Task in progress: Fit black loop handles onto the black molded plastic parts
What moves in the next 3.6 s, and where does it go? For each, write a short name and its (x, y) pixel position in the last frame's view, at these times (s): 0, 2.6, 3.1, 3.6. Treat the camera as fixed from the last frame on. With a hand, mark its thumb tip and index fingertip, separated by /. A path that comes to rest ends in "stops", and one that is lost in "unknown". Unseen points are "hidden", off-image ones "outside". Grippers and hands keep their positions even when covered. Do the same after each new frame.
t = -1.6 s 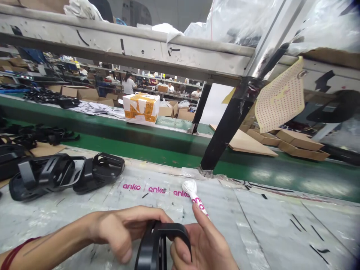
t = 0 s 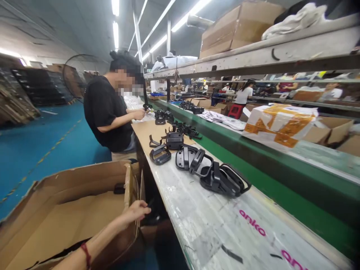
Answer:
black molded plastic part: (232, 178) hidden hidden outside

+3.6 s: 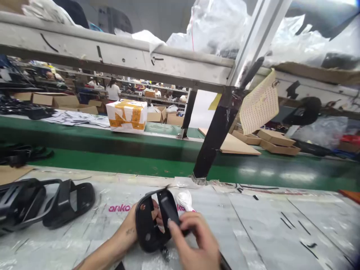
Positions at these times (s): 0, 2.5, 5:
black molded plastic part: (151, 223) (172, 245) (182, 265)
black loop handle: (170, 211) (163, 213) (165, 220)
left hand: (163, 208)/(159, 208) (159, 230)/(162, 210) (157, 244)/(157, 233)

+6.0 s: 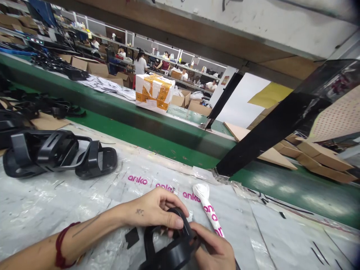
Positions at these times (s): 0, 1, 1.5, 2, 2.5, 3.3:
black molded plastic part: (172, 256) (173, 251) (171, 253) (175, 260) (180, 258) (185, 226)
black loop handle: (172, 214) (178, 210) (173, 211) (170, 220) (173, 216) (192, 197)
left hand: (185, 225)/(188, 216) (179, 217)/(187, 209) (174, 214)/(184, 212) (176, 226)/(180, 219) (180, 223)/(184, 225) (180, 218)/(184, 213)
right hand: (185, 234)/(180, 233) (187, 232)/(189, 227) (182, 237)/(188, 222) (186, 236)/(187, 232) (187, 235)/(189, 228) (203, 221)/(205, 214)

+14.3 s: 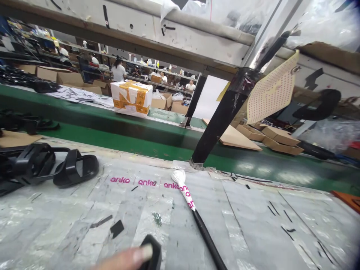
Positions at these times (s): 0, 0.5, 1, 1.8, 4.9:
black molded plastic part: hidden outside (135, 258) hidden hidden
black loop handle: hidden (151, 256) (162, 218) hidden hidden

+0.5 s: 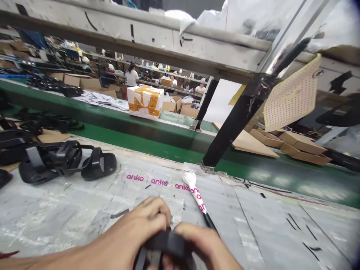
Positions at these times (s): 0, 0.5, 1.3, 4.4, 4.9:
black molded plastic part: (147, 255) (156, 242) hidden hidden hidden
black loop handle: (169, 243) (178, 211) hidden hidden hidden
black molded plastic part: (67, 156) (67, 156) (67, 156) hidden (178, 193)
left hand: (158, 245)/(168, 244) (167, 217)/(168, 222) unknown

